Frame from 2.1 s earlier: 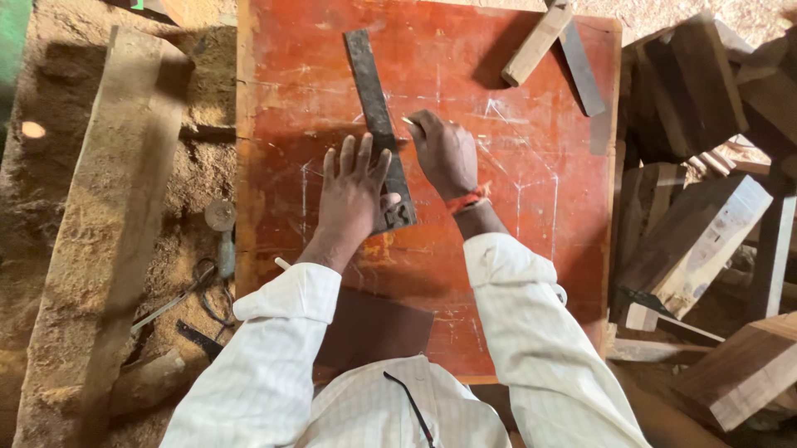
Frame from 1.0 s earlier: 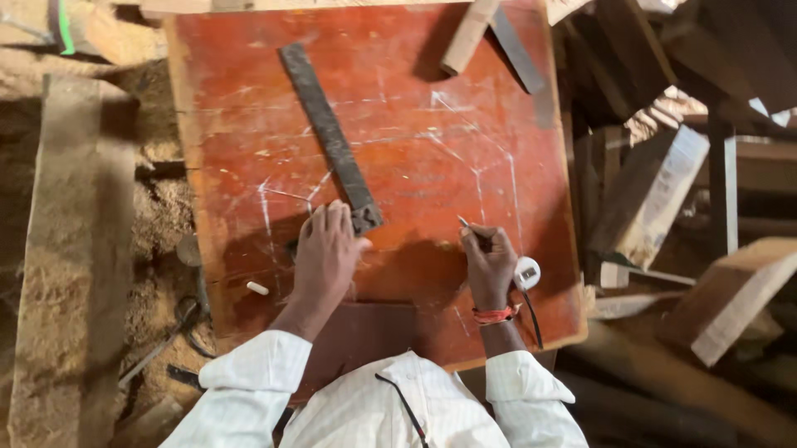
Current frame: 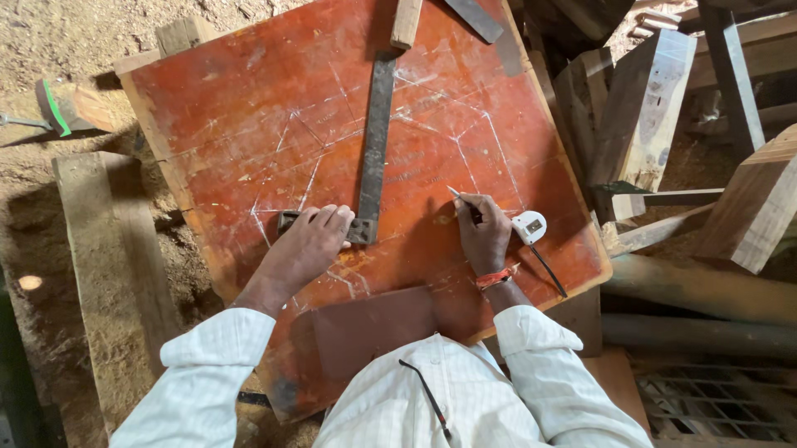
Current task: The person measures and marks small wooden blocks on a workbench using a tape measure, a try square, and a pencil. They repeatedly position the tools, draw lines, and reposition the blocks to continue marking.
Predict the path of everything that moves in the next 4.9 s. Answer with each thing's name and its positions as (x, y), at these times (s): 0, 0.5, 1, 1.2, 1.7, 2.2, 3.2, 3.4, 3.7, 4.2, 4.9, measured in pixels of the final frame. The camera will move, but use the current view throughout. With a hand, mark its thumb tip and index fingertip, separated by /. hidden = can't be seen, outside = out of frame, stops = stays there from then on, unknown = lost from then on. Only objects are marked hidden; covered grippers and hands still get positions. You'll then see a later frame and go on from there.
metal try square: (374, 162) (373, 164) (377, 162) (376, 161) (374, 160) (376, 162) (373, 173) (394, 186) (394, 194) (302, 217) (308, 265)
pencil: (464, 202) (463, 202) (463, 199) (463, 198) (462, 197) (462, 198) (461, 197) (459, 194) (489, 192) (446, 149) (362, 68)
wooden block with mortise and tenon: (645, 112) (645, 112) (645, 112) (645, 112) (645, 112) (645, 112) (645, 112) (645, 112) (645, 112) (645, 112) (362, 128)
left hand: (347, 246)/(346, 212) (353, 251)/(350, 216) (357, 250)/(353, 213) (357, 250)/(353, 213) (357, 249)/(353, 214) (356, 249)/(355, 216) (361, 259)/(358, 227) (375, 274)/(372, 240) (387, 278)/(380, 243) (383, 264)/(354, 259) (289, 204)/(216, 141)
right hand: (458, 201)/(465, 198) (458, 200)/(464, 198) (456, 198)/(463, 196) (457, 198)/(463, 196) (456, 197)/(462, 195) (456, 197)/(462, 195) (456, 198)/(461, 194) (455, 195)/(461, 192) (488, 204)/(477, 196) (626, 127)/(659, 132) (398, 151)/(365, 90)

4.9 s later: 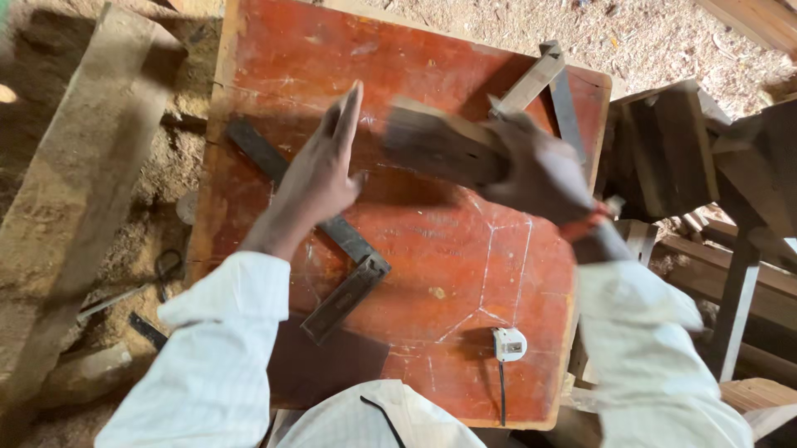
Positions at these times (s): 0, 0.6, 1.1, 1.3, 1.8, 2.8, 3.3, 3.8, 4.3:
pencil: (498, 106) (540, 134) hidden hidden hidden hidden hidden hidden hidden
wooden block with mortise and tenon: (458, 149) (423, 137) (432, 145) (431, 146) (427, 145) (432, 150) (441, 167) (498, 193) (511, 181)
left hand: (357, 170)/(351, 81) (361, 164)/(338, 97) (363, 170)/(346, 138) (364, 172)/(347, 137) (358, 174)/(336, 134) (364, 185)/(344, 129) (457, 230)/(461, 176) (527, 237)/(527, 207) (515, 229)/(515, 197)
right hand: (478, 186)/(488, 124) (492, 194)/(522, 129) (476, 171)/(492, 147) (480, 173)/(495, 150) (476, 169)/(491, 153) (526, 179)/(539, 146) (459, 111)/(453, 112) (494, 129)/(491, 126) (503, 139)/(503, 138)

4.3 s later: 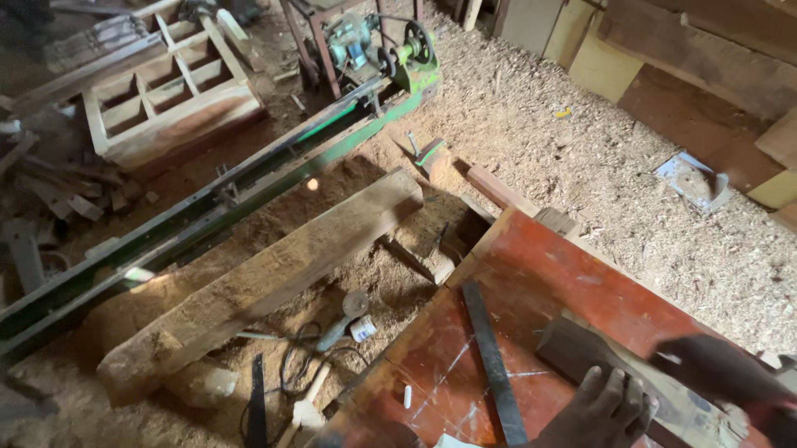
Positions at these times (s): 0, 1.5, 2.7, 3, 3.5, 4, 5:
metal try square: (497, 377) (497, 377) (554, 355) (568, 358) (570, 359) (561, 353) (560, 353)
wooden block with mortise and tenon: (638, 383) outside outside stops
left hand: (632, 431)/(640, 399) outside (469, 389)/(492, 367) (476, 359)/(505, 347) (527, 368)/(557, 338) (537, 371)/(566, 335) (539, 375)/(569, 335)
right hand: (618, 346)/(616, 345) outside outside outside outside outside outside

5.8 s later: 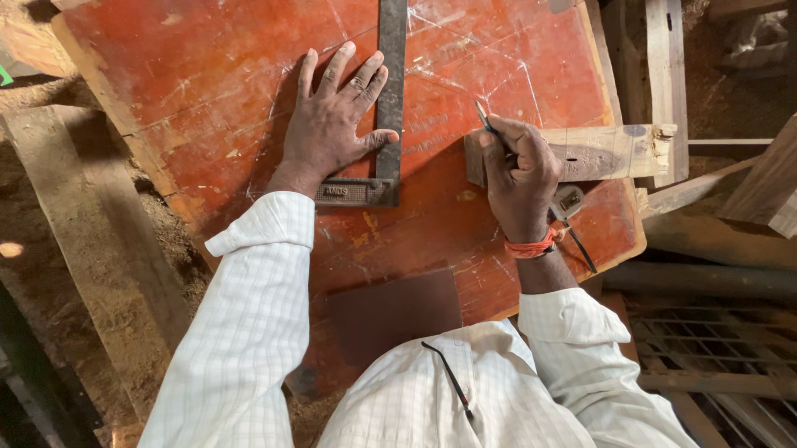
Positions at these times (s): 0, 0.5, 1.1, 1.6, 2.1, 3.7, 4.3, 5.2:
metal try square: (390, 107) (391, 107) (396, 109) (393, 111) (397, 112) (398, 114) (398, 108) (403, 86)
pencil: (487, 122) (486, 110) (469, 47) (458, 49) hidden hidden hidden (646, 225)
left hand: (399, 144)/(386, 66) (402, 145)/(384, 69) (380, 138)/(388, 73) (385, 144)/(386, 78) (386, 142)/(389, 77) (390, 147)/(389, 77) (387, 139)/(388, 71) (381, 179)/(376, 141)
right hand: (486, 133)/(495, 122) (487, 122)/(493, 107) (478, 61)/(473, 46) (467, 61)/(466, 46) (352, 222)/(349, 179) (426, 23)/(428, 29) (429, 72)/(425, 71) (662, 208)/(653, 207)

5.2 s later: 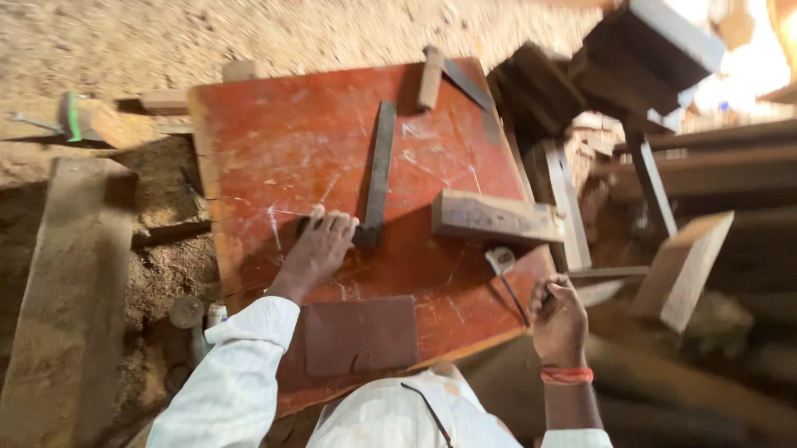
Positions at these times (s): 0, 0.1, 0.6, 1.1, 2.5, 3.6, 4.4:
metal try square: (379, 183) (361, 184) (253, 316) (359, 347) (416, 234) stops
left hand: (353, 245)/(353, 215) (353, 248)/(346, 217) (323, 346)/(284, 341) (410, 389)/(375, 375) (374, 211)/(355, 194) (344, 158)/(342, 165) (342, 309)/(331, 304)
right hand: (554, 284)/(548, 283) (548, 269)/(548, 277) (533, 229)/(547, 236) (498, 247)/(485, 251) (494, 304)/(495, 303) (509, 308)/(509, 310) (509, 288)/(514, 278)

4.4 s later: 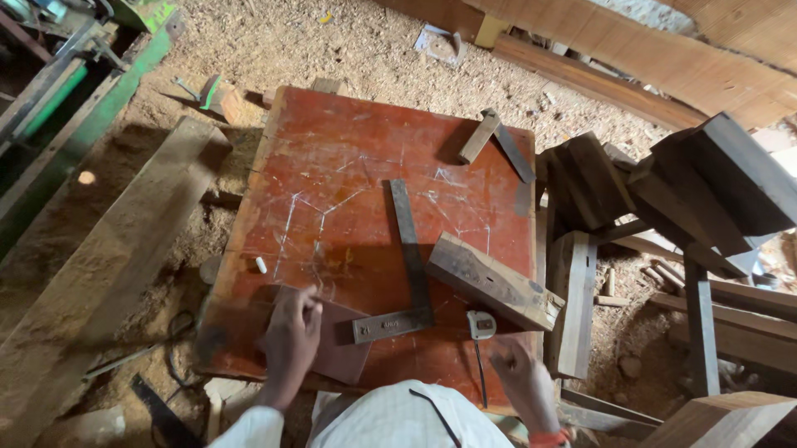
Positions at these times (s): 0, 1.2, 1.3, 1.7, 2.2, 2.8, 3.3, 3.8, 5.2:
white tape measure: (481, 325) (409, 352) (404, 356) (410, 360) (404, 369) (399, 229) (406, 233) stops
left hand: (321, 302)/(315, 294) (412, 344)/(409, 354) (411, 347)/(405, 357) (413, 354)/(410, 354) (424, 373)/(422, 350) (416, 236)/(410, 233) stops
right hand: (490, 353)/(500, 347) (425, 375)/(420, 341) (423, 378)/(419, 345) (424, 375)/(417, 357) (432, 373)/(430, 368) (470, 267)/(475, 262) stops

